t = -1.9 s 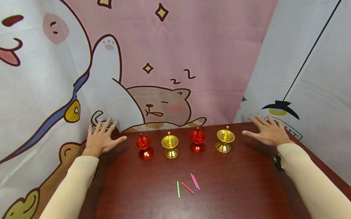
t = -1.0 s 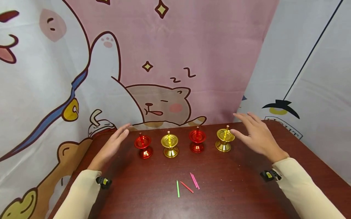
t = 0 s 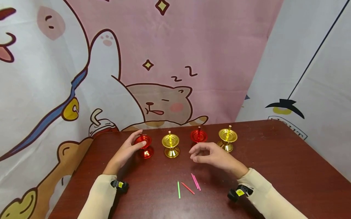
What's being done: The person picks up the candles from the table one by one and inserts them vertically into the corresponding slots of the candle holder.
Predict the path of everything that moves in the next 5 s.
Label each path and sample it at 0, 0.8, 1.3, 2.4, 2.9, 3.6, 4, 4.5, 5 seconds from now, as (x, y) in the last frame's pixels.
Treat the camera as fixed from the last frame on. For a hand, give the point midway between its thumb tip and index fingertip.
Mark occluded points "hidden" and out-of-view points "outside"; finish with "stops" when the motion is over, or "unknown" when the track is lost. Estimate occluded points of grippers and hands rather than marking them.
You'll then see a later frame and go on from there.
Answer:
right hand: (195, 157) (199, 174) (202, 182) (202, 183) (202, 184) (200, 180) (201, 183) (206, 182) (207, 180)

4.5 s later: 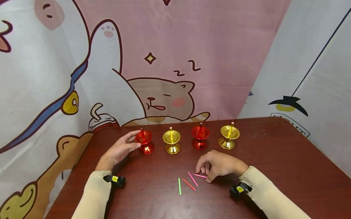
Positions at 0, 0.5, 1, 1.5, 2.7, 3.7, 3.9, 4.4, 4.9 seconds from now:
pink candle: (200, 176) (201, 177) (202, 177) (202, 177) (199, 171) (183, 143) (176, 138) (158, 123) (143, 119)
right hand: (207, 179) (208, 177) (210, 176) (210, 177) (207, 171) (189, 148) (180, 143) (161, 129) (146, 123)

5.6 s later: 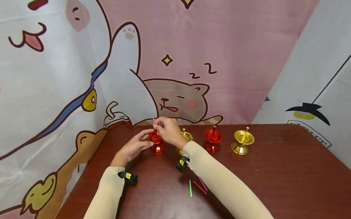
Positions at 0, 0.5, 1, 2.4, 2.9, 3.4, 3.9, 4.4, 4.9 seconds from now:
left hand: (157, 137) (158, 137) (161, 137) (160, 138) (159, 137) (151, 123) (174, 127) (181, 134) (184, 139)
right hand: (158, 126) (158, 127) (158, 127) (158, 126) (175, 135) (200, 154) (206, 169) (205, 175) (205, 178)

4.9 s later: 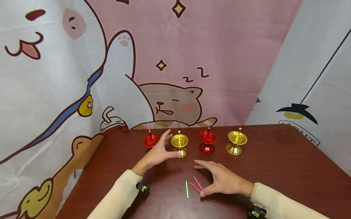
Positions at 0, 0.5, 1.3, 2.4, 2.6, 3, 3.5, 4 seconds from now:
pink candle: (198, 184) (198, 184) (198, 180) (198, 176) (199, 176) (199, 172) (199, 164) (198, 155)
right hand: (200, 178) (200, 182) (203, 183) (207, 178) (207, 179) (208, 177) (208, 170) (206, 161)

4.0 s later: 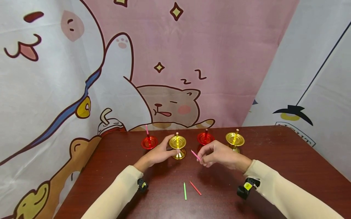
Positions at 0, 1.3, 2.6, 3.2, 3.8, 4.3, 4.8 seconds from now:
pink candle: (196, 156) (188, 130) (177, 127) stops
right hand: (204, 162) (193, 136) (181, 132) (181, 132) (181, 133) (192, 150) (204, 181)

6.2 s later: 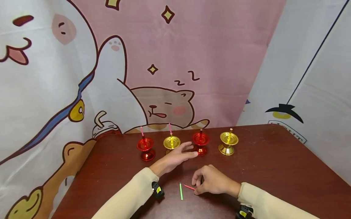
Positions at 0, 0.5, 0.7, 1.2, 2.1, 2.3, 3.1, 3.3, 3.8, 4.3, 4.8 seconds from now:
red candle: (190, 188) (192, 186) (192, 186) (192, 186) (194, 187) (198, 181) (204, 138) (203, 133) (204, 126) (203, 126) (201, 128)
left hand: (199, 149) (202, 145) (203, 144) (203, 142) (205, 140) (204, 141) (207, 143) stops
right hand: (198, 190) (201, 190) (201, 190) (199, 189) (204, 188) (209, 183) (211, 143) (210, 137) (206, 130) stops

